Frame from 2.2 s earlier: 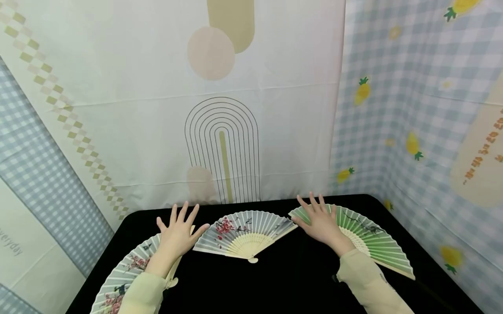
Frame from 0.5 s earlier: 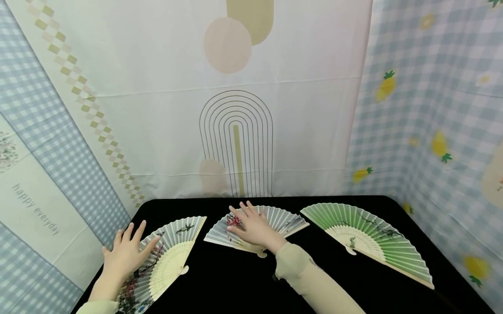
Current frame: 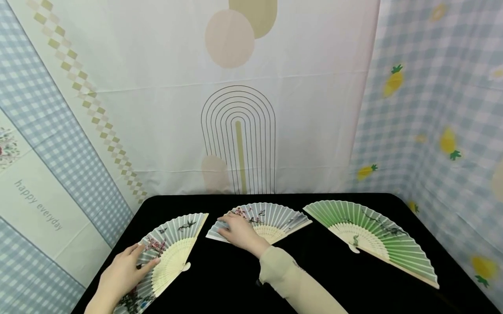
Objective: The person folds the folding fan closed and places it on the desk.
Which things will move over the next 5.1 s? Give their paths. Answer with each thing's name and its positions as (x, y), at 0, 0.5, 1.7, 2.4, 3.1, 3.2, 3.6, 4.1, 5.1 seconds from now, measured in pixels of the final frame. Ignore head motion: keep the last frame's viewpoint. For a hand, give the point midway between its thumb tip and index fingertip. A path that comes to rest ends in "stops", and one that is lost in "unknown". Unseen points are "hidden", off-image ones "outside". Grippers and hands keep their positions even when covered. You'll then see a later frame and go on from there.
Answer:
white folding fan with pink blossoms and birds: (160, 251) (160, 251) (161, 251) (161, 249) (168, 237) (170, 233) (178, 217) (200, 188) (244, 162)
left hand: (156, 251) (170, 265) (170, 269) (170, 271) (169, 259) (170, 256) (172, 238) (184, 208) (209, 177)
right hand: (219, 224) (205, 238) (192, 253) (189, 253) (195, 243) (197, 240) (205, 226) (225, 207) (263, 190)

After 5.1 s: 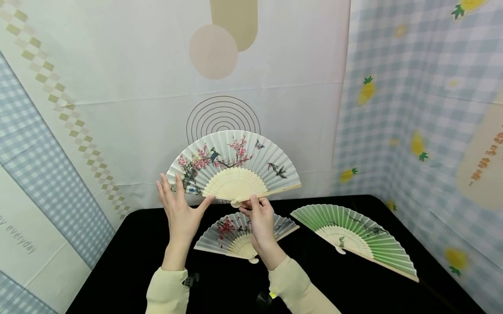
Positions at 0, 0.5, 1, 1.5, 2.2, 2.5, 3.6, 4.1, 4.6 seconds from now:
white folding fan with pink blossoms and birds: (233, 167) (235, 166) (236, 166) (234, 167) (235, 165) (235, 165) (241, 172) (244, 178) (244, 183)
left hand: (197, 185) (190, 183) (184, 183) (180, 183) (181, 184) (185, 184) (197, 198) (202, 200) (203, 202)
right hand: (252, 195) (255, 195) (255, 195) (256, 196) (283, 190) (286, 190) (291, 197) stops

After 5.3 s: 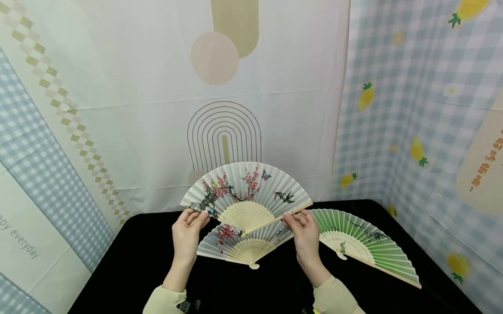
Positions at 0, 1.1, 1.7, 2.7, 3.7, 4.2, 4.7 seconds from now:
white folding fan with pink blossoms and birds: (246, 197) (249, 205) (250, 209) (249, 213) (249, 217) (248, 220) (248, 224)
left hand: (207, 212) (212, 217) (215, 219) (217, 219) (218, 221) stops
right hand: (289, 212) (292, 215) (290, 215) (287, 218) (284, 217) (281, 221) (280, 221)

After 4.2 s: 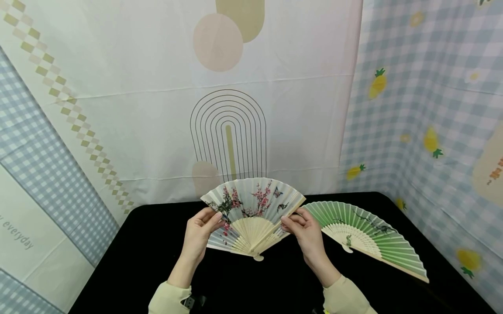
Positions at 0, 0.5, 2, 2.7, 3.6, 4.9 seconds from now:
white folding fan with pink blossoms and birds: (253, 214) (252, 218) (252, 229) (253, 232) (253, 232) (254, 240)
left hand: (223, 214) (225, 215) (235, 220) (238, 223) (238, 221) (245, 227)
right hand: (286, 214) (285, 215) (274, 222) (272, 225) (271, 225) (265, 232)

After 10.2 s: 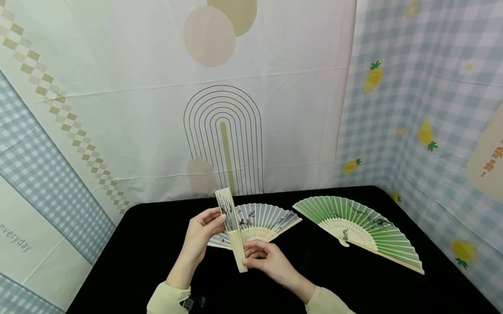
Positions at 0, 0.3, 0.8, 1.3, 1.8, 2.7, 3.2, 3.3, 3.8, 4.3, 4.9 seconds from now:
white folding fan with pink blossoms and birds: (233, 229) (225, 229) (199, 226) (170, 222) (167, 228) (170, 243) (169, 248) (169, 249) (169, 250) stops
left hand: (227, 213) (220, 211) (193, 211) (165, 205) (159, 211) (166, 229) (166, 234) (165, 234) (167, 228) (184, 217) (193, 222)
right hand: (244, 253) (238, 251) (212, 248) (184, 246) (178, 248) (177, 261) (177, 265) (177, 265) (189, 248) (223, 224) (271, 216)

